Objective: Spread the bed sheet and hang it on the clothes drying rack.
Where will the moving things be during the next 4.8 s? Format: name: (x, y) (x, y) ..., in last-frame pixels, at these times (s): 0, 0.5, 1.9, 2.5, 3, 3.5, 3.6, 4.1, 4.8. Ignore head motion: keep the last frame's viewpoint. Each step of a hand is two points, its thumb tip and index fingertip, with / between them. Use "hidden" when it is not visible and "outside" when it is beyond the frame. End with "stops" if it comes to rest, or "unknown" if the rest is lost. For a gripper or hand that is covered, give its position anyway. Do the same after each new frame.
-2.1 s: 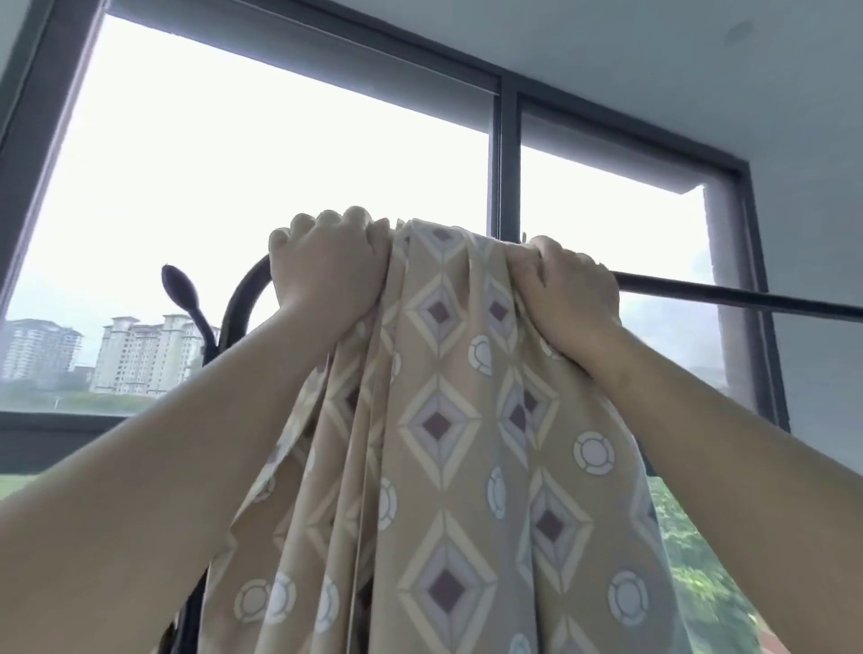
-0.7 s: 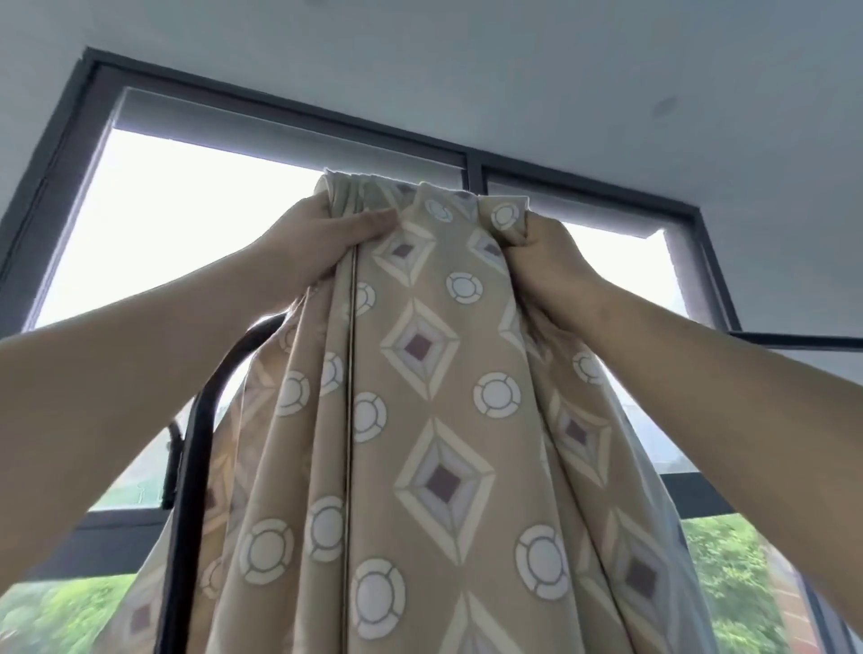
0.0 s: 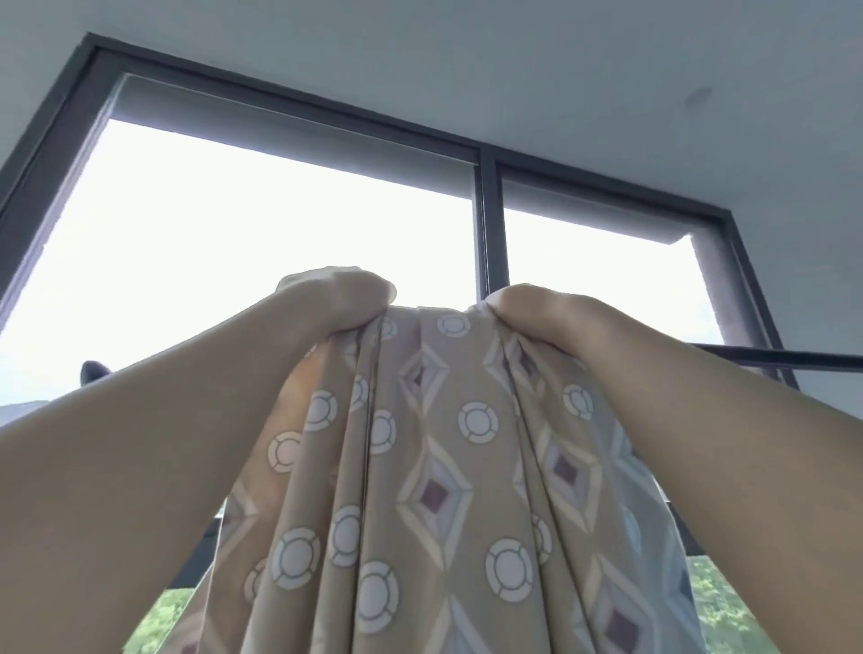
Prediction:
beige diamond-patterned bed sheet: (438, 485) (436, 522) (409, 598) (434, 494) (482, 494) (483, 515) (487, 521) (481, 529) (393, 524)
left hand: (373, 295)/(369, 329) (361, 297)/(342, 331) (372, 472)/(328, 443) (369, 253)/(385, 249) unknown
right hand: (485, 316)/(480, 345) (518, 314)/(509, 330) (482, 481)/(467, 472) (501, 286)/(499, 268) (542, 333)/(535, 348) (559, 319)/(561, 346) (575, 313)/(579, 351) (406, 301)/(412, 300) (371, 285)/(371, 294)

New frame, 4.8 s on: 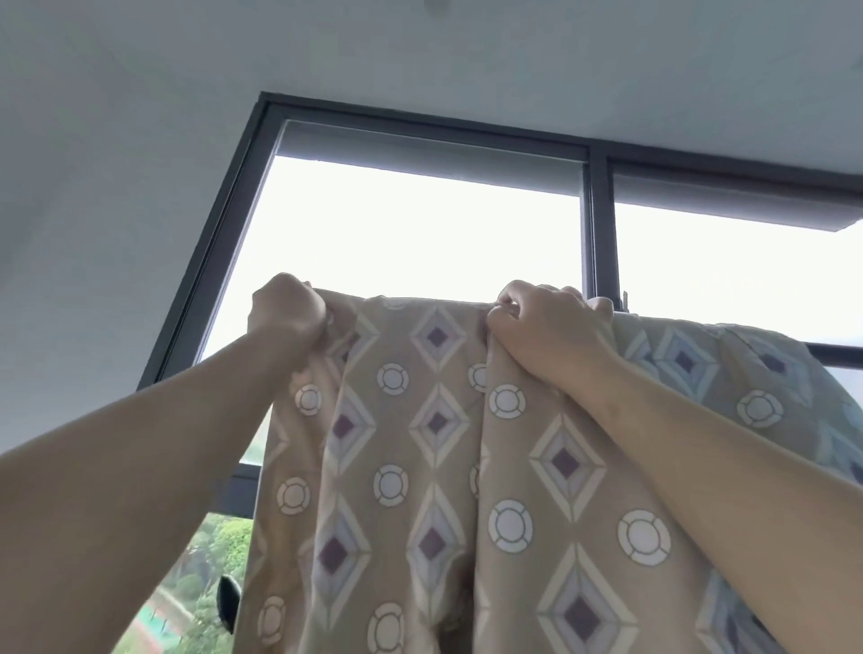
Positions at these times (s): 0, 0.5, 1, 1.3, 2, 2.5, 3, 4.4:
beige diamond-patterned bed sheet: (512, 492) (478, 486) (456, 493) (479, 488) (471, 489) (511, 489) (523, 490) (580, 492)
left hand: (300, 282)/(296, 293) (330, 312)/(324, 303) (279, 325)/(268, 319) (406, 307)/(402, 340) (348, 279)/(357, 284) (482, 293)/(452, 319) (457, 293)/(449, 331) (590, 313)/(548, 334)
right hand: (499, 301)/(496, 307) (393, 298)/(395, 295) (438, 295)/(424, 309) (435, 293)/(424, 291) (464, 293)/(465, 314) (522, 301)/(518, 319) (642, 304)/(626, 321) (647, 318)/(648, 342)

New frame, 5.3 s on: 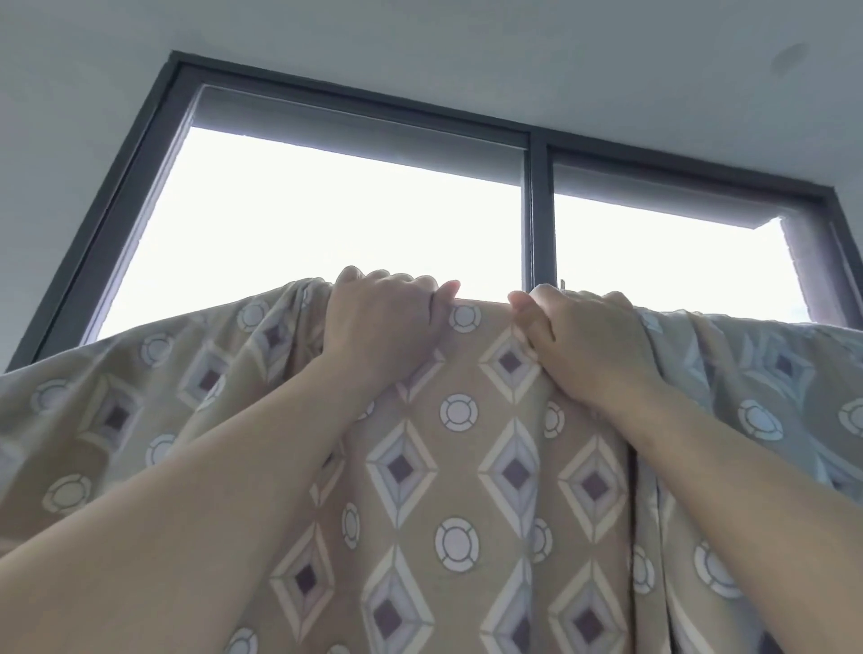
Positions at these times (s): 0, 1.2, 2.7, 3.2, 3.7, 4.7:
beige diamond-patterned bed sheet: (465, 492) (580, 489) (774, 512) outside outside outside
left hand: (450, 274)/(420, 311) (604, 294)/(582, 341) (814, 313)/(793, 359) unknown
right hand: (518, 288)/(541, 333) (713, 316)/(684, 333) outside outside outside outside

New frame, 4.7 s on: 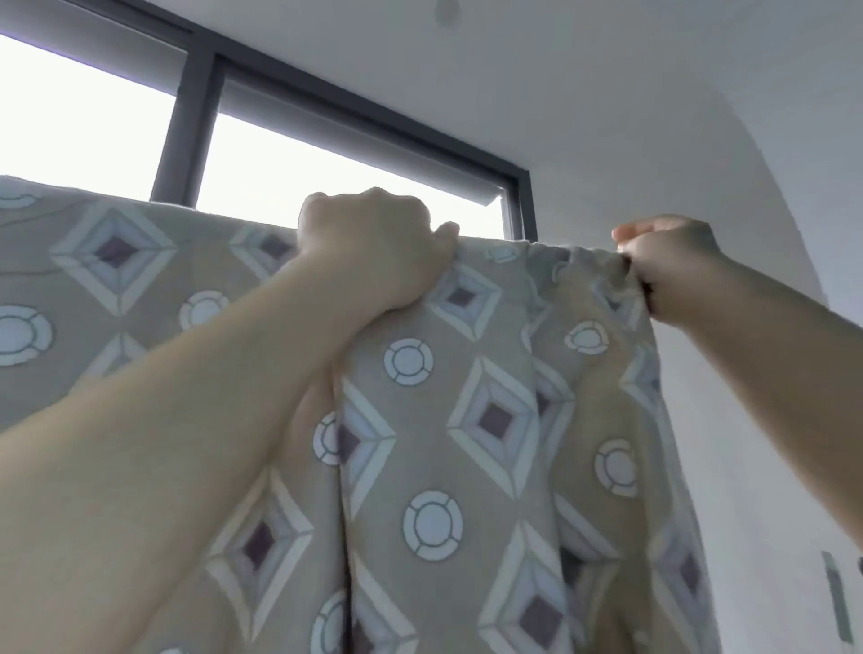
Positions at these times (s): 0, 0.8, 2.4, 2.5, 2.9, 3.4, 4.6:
beige diamond-patterned bed sheet: (351, 452) (603, 448) (729, 431) (708, 437) (638, 439) (614, 448) (661, 449)
left hand: (452, 211)/(402, 245) (672, 261)/(675, 279) unknown
right hand: (626, 256)/(605, 239) (743, 290)/(734, 297) (780, 291)/(792, 329) (764, 295)/(759, 328) (682, 288)/(657, 304) (683, 285)/(670, 302) (705, 288)/(699, 296)

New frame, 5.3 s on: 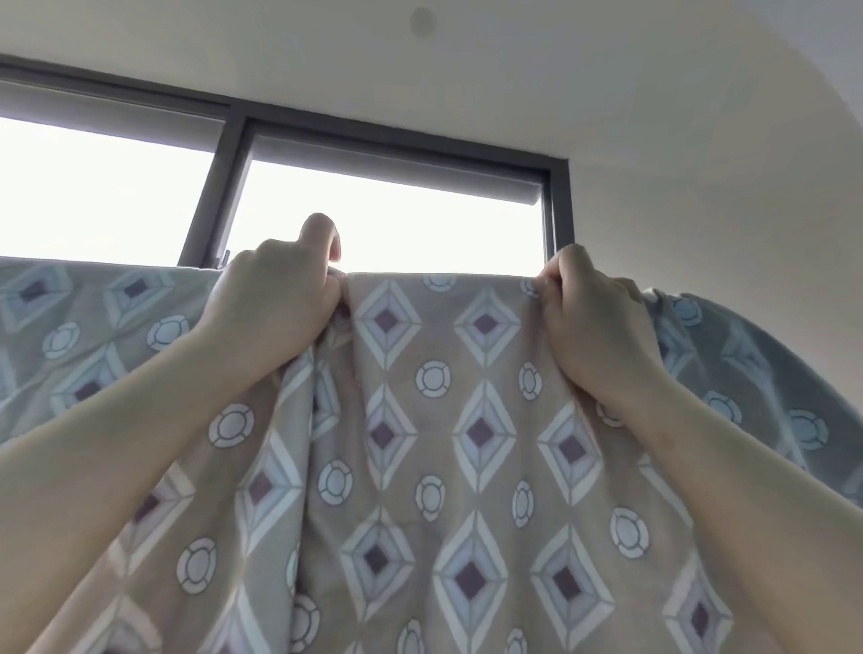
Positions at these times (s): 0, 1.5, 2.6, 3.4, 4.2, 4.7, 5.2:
beige diamond-patterned bed sheet: (384, 472) (377, 470) (397, 469) (443, 468) (564, 491) (619, 509) (596, 524)
left hand: (320, 256)/(326, 245) (297, 246)/(300, 273) (421, 259)/(409, 287) (559, 234)/(537, 246) (734, 284)/(694, 290) (851, 366)/(811, 345) outside
right hand: (551, 269)/(545, 290) (513, 261)/(500, 283) (559, 258)/(550, 279) (627, 251)/(641, 293) (858, 296)/(832, 316) outside outside

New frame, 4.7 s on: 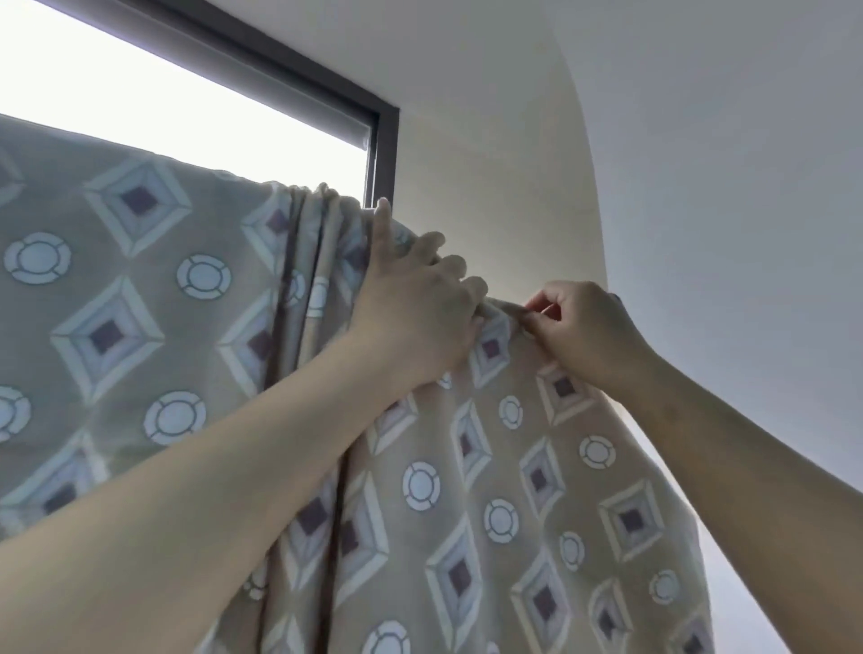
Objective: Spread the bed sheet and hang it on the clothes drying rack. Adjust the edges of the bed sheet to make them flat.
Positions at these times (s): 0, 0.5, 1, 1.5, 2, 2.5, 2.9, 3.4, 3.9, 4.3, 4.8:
beige diamond-patterned bed sheet: (324, 438) (298, 454) (317, 566) stops
left hand: (490, 299)/(480, 284) (509, 441)/(519, 421) outside outside outside outside outside outside outside outside outside
right hand: (515, 303)/(516, 311) (557, 487)/(552, 462) outside outside outside outside outside outside outside outside outside

